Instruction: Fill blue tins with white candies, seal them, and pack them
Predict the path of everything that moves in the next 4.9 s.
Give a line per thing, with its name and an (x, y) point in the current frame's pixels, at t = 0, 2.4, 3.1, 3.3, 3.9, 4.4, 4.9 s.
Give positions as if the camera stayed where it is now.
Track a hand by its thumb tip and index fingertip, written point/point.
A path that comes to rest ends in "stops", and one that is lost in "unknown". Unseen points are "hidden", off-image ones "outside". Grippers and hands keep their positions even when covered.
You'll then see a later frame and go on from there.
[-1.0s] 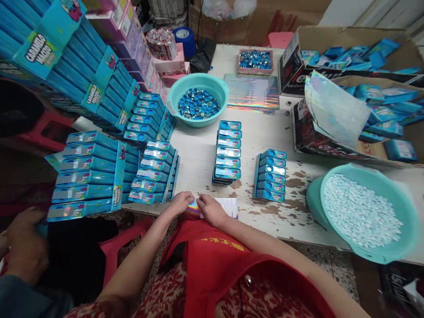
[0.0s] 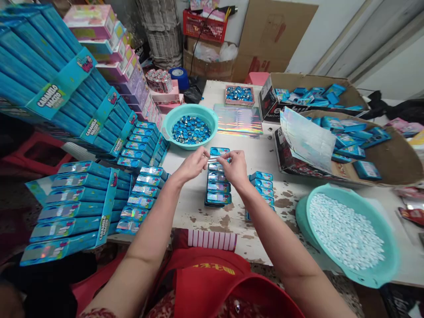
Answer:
holographic sticker sheet: (205, 239) (205, 239) (230, 240) (233, 239) (238, 241) (236, 246) (236, 246)
small sticker strip: hidden hidden hidden hidden hidden (245, 231) (272, 217)
left hand: (208, 160)/(211, 158) (198, 172)/(202, 175) (217, 225)/(215, 226) (223, 225)/(219, 227) (223, 219)/(221, 223) (241, 226)/(239, 225) (262, 213)/(257, 205)

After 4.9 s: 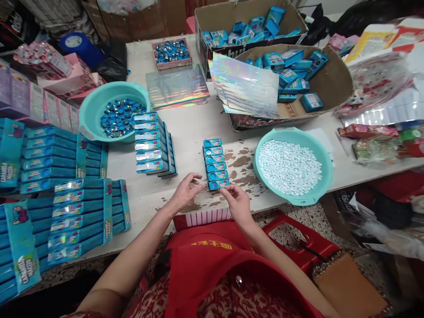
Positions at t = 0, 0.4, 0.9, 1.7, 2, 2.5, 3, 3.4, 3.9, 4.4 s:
holographic sticker sheet: (203, 218) (203, 218) (203, 218) (203, 218) (210, 212) (208, 213) (208, 213) (204, 219) stops
small sticker strip: hidden hidden hidden hidden hidden hidden hidden (198, 200) (213, 174) (217, 176)
left hand: (205, 187)/(204, 180) (213, 191)/(213, 195) (208, 186)/(207, 191) (200, 197)/(202, 192) (182, 216)/(177, 218) (180, 212)/(176, 216) (180, 207)/(178, 211) (196, 201)/(196, 205) (206, 174)/(208, 170) (205, 191)/(205, 186)
right hand: (222, 188)/(224, 191) (222, 187)/(223, 190) (220, 184)/(220, 185) (229, 182)/(231, 179) (190, 214)/(186, 207) (183, 217)/(179, 209) (184, 213)/(184, 213) (199, 196)/(203, 198) (220, 173)/(222, 172) (225, 173)/(228, 168)

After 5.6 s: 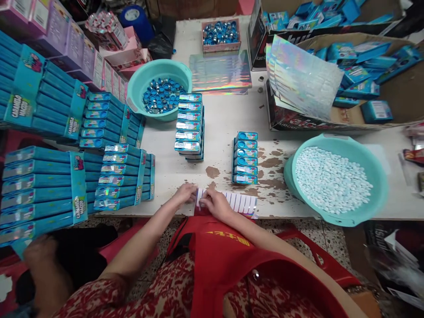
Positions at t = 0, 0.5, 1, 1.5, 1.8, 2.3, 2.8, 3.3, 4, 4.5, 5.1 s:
holographic sticker sheet: (227, 203) (225, 205) (225, 205) (225, 205) (225, 205) (225, 205) (225, 205) (229, 205) (232, 222) (226, 221) (221, 212)
small sticker strip: hidden (240, 163) (236, 164) (231, 166) (242, 159) (245, 158) (249, 159) hidden hidden hidden hidden
left hand: (199, 186)/(197, 190) (236, 165)/(236, 165) unknown
right hand: (201, 199)/(203, 201) (246, 162)/(246, 165) (255, 158)/(257, 159) (237, 165)/(237, 167) (247, 159)/(247, 164) (250, 155)/(259, 153) (257, 169)/(259, 162) (249, 210)/(251, 202) (257, 228)/(256, 227) (253, 227)/(252, 215) (245, 214)/(247, 207)

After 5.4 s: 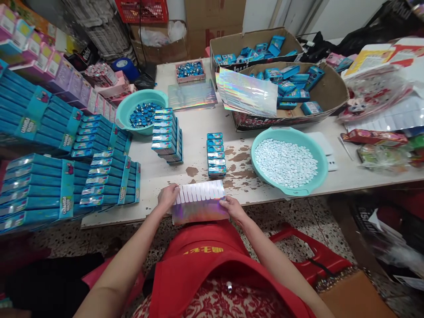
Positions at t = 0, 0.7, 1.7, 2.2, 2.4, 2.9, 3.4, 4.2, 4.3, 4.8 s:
holographic sticker sheet: (199, 202) (207, 222) (199, 210) (194, 198) (191, 197) (189, 192) (190, 195) (190, 179) stops
small sticker strip: hidden hidden hidden hidden hidden hidden (213, 187) (209, 147) stops
left hand: (181, 188)/(181, 187) (220, 204)/(220, 206) (183, 194)/(181, 196) (179, 188)/(177, 191) (174, 187)/(173, 191) (210, 187)/(209, 192) (209, 186)/(209, 190) (204, 142)/(207, 150) (205, 140)/(209, 143) (206, 147)/(207, 147)
right hand: (218, 201)/(219, 202) (224, 204)/(227, 195) (219, 190)/(219, 191) (217, 187)/(216, 188) (214, 185)/(214, 187) (217, 188)/(213, 184) (215, 193)/(212, 189) (213, 147)/(216, 151) stops

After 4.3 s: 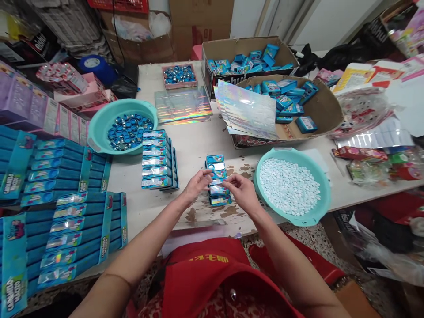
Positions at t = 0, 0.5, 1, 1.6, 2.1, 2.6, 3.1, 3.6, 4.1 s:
small sticker strip: hidden hidden hidden hidden hidden (221, 214) (215, 173) (215, 168) (217, 166)
left hand: (212, 177)/(214, 174) (209, 176)/(209, 174) (204, 175)/(203, 170) (210, 213)/(205, 216) (206, 219)/(206, 222) (219, 215)/(221, 211) (207, 176)/(209, 173) (206, 168)/(205, 166) unknown
right hand: (223, 181)/(226, 184) (218, 173)/(219, 175) (219, 171)/(224, 169) (231, 188)/(229, 187) (216, 226)/(212, 220) (225, 213)/(228, 217) (219, 173)/(220, 175) (218, 165)/(224, 161) (219, 200)/(216, 197)

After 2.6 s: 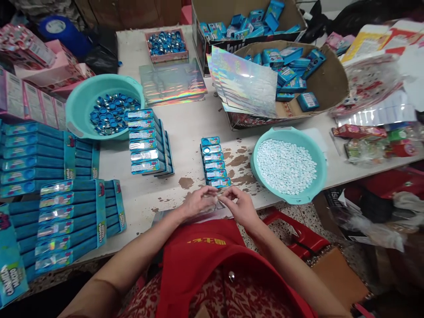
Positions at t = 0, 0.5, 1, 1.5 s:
small sticker strip: (217, 197) (210, 157) (211, 151) (212, 149)
left hand: (215, 198)/(217, 194) (202, 160)/(204, 157) (201, 152)/(200, 150) unknown
right hand: (221, 196)/(224, 200) (214, 156)/(215, 158) (214, 148)/(220, 145) (215, 183)/(211, 181)

